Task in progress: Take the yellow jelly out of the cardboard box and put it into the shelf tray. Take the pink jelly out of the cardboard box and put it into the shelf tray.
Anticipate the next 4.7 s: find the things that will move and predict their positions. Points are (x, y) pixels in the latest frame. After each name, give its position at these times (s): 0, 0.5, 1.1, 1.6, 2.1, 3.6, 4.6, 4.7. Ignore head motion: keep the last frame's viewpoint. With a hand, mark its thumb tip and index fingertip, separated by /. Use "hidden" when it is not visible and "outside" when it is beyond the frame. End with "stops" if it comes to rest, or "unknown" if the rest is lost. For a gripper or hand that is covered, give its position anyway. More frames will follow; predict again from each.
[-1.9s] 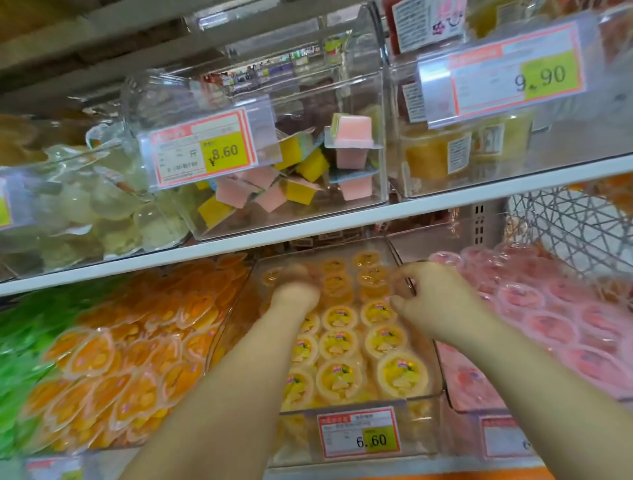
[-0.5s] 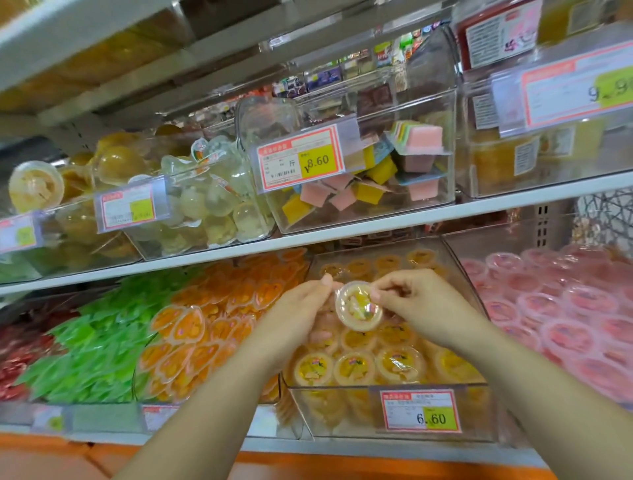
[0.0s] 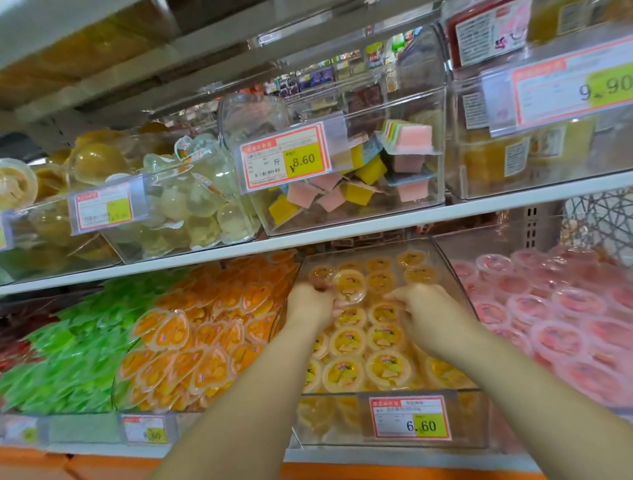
left hand: (331, 288)/(336, 288) (332, 290)/(338, 287) (334, 291)/(341, 287) (333, 424)/(357, 420) outside outside outside outside
right hand: (398, 309)/(376, 295) (422, 292)/(411, 282) (420, 295)/(407, 285) (448, 418)/(433, 405) outside outside outside outside

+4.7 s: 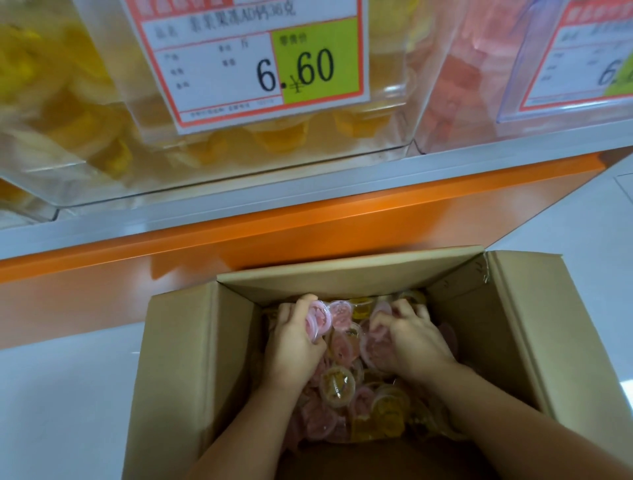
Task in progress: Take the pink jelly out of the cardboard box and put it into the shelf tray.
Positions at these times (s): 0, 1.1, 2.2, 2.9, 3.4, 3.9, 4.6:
handful of pink jelly cups: (316, 321) hidden outside hidden hidden hidden hidden
handful of pink jelly cups: (379, 341) hidden outside hidden hidden hidden hidden

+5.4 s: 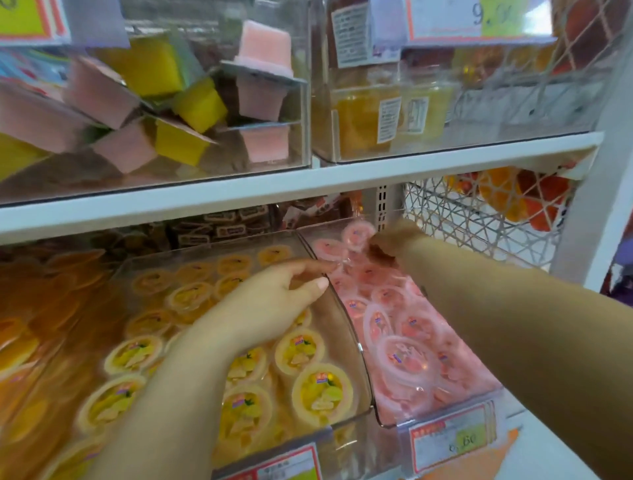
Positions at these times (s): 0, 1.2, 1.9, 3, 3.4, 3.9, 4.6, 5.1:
pink jelly cup: hidden hidden (378, 288) (399, 233) (384, 236) (389, 233) stops
pink jelly cup: hidden hidden hidden hidden hidden hidden (468, 266) (480, 250)
left hand: (326, 273)/(337, 266) (327, 290)/(342, 263) (325, 291)/(339, 259) (351, 254)/(348, 245) (340, 258)/(337, 249) (380, 274)/(377, 260) (471, 273)/(439, 314) (458, 253)/(459, 246)
right hand: (367, 241)/(376, 238) (367, 244)/(359, 221) (377, 288)/(348, 278) (415, 246)/(416, 240) (398, 239)/(402, 241) (487, 259)/(453, 254) (469, 274)/(474, 272) (488, 264)/(502, 260)

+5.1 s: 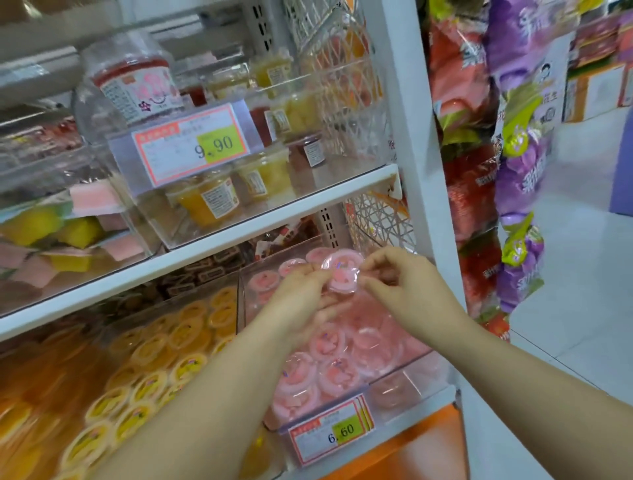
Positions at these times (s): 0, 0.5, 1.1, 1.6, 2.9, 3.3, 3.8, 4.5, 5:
pink jelly cup: (343, 270) (337, 247) (348, 248) stops
pink jelly cup: hidden hidden (400, 317) (400, 317) (383, 276) (344, 256) (356, 258) stops
pink jelly cup: hidden hidden hidden hidden hidden hidden hidden (305, 318) (318, 288)
left hand: (338, 273)/(342, 266) (330, 261)/(335, 243) (334, 250)/(333, 240) (337, 271)/(350, 249) (374, 283)/(383, 265) (339, 271)/(340, 247) (346, 267)/(346, 249) (325, 321)/(332, 303) (309, 296)/(309, 289)
right hand: (357, 279)/(358, 276) (363, 266)/(344, 253) (428, 263)/(419, 262) (428, 265)/(419, 264) (395, 287)/(393, 288) (422, 270)/(414, 245) (432, 272)/(414, 255) (343, 326)/(339, 303) (330, 276)/(312, 280)

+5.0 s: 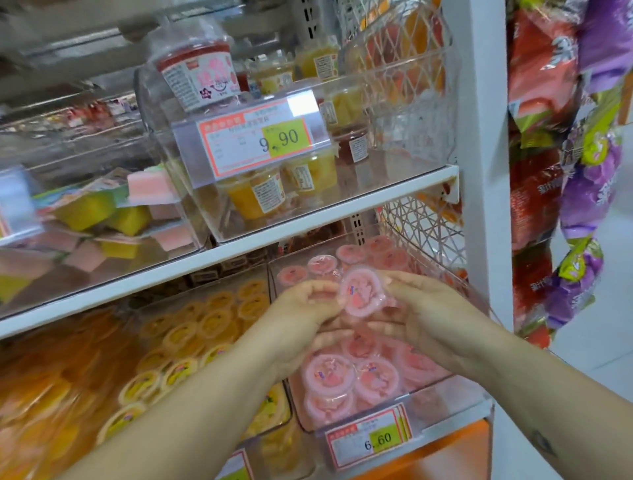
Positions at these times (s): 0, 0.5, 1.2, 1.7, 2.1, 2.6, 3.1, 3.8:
pink jelly cup: (361, 291) (353, 275) (359, 271) (357, 273) hidden hidden hidden hidden
pink jelly cup: (329, 374) (329, 374) (329, 374) (330, 368) (324, 294) (315, 287) (318, 288) (273, 325)
left hand: (349, 298)/(348, 290) (340, 287)/(339, 275) (350, 277)/(341, 271) (300, 320)/(314, 304) (283, 321)/(291, 313) (276, 321)/(281, 312) (274, 321)/(286, 311) outside/(196, 476)
right hand: (373, 279)/(352, 281) (384, 284)/(382, 271) (417, 323)/(401, 319) (324, 386)/(309, 332) (305, 313)/(317, 274) (308, 297)/(316, 265) (315, 298)/(320, 275) (339, 430)/(335, 419)

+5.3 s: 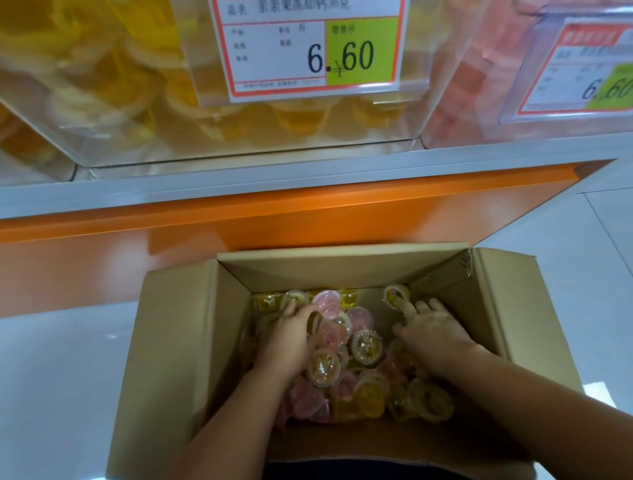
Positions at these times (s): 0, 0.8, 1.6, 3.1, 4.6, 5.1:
handful of pink jelly cups: (324, 315) (332, 305) (331, 317) (472, 402) outside outside
handful of pink jelly cups: hidden (457, 359) (472, 382) (485, 367) outside outside
left hand: (309, 329)/(319, 298) (325, 340)/(347, 296) (338, 330)/(342, 297) (514, 404)/(482, 341) outside outside
right hand: (414, 357)/(398, 322) (460, 392)/(442, 356) (486, 406)/(426, 358) (499, 417)/(457, 357) outside unknown

